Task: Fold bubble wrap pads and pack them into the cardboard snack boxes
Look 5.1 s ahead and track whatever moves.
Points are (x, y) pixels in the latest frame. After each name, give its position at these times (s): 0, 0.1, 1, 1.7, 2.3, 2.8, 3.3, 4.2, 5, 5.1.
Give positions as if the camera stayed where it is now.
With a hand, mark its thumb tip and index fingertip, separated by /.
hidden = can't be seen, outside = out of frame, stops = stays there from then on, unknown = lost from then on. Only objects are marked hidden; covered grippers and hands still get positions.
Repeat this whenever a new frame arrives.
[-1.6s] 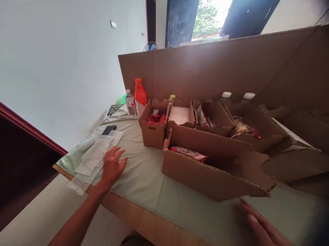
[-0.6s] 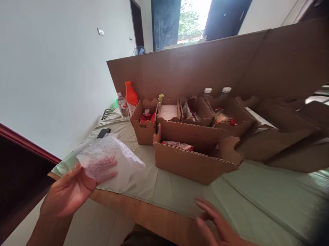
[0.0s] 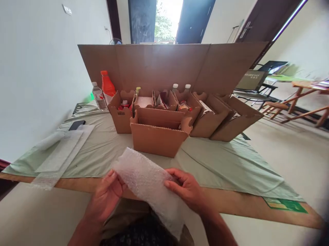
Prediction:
translucent bubble wrap sheet: (151, 186) (156, 184) (148, 176) (147, 180) (151, 176) (154, 173) (135, 171) (118, 153) (118, 155) (118, 157)
left hand: (118, 172)/(122, 169) (126, 173)/(127, 173) (125, 180)/(122, 180) (111, 185)/(111, 183) (138, 184)/(141, 169) (125, 171)/(130, 163) (112, 154)/(112, 153) (116, 179)/(122, 175) (116, 178)/(117, 169) (116, 182)/(119, 174)
right hand: (162, 181)/(158, 178) (168, 174)/(164, 171) (176, 183)/(169, 181) (181, 187)/(177, 184) (169, 184)/(166, 170) (181, 173)/(177, 171) (158, 192)/(153, 180) (136, 177)/(131, 161) (133, 179)/(124, 177) (132, 179)/(125, 179)

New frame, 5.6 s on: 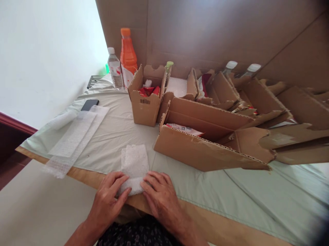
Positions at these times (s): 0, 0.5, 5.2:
translucent bubble wrap sheet: (135, 170) (138, 180) hidden
open cardboard box with red snack packets: (206, 138) (206, 138) (109, 116)
left hand: (126, 187)/(130, 179) (129, 185)/(132, 178) (94, 125)/(102, 122)
right hand: (147, 190)/(140, 187) (148, 196)/(142, 189) (138, 163)/(134, 152)

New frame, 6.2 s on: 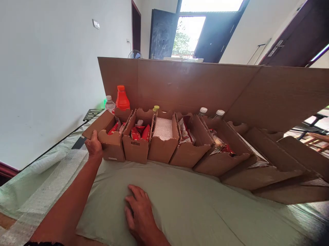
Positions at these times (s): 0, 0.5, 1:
left hand: (94, 128)/(97, 129) (113, 166)/(107, 159) (135, 210)/(135, 195)
right hand: (129, 212)/(123, 203) (123, 214)/(123, 206) outside

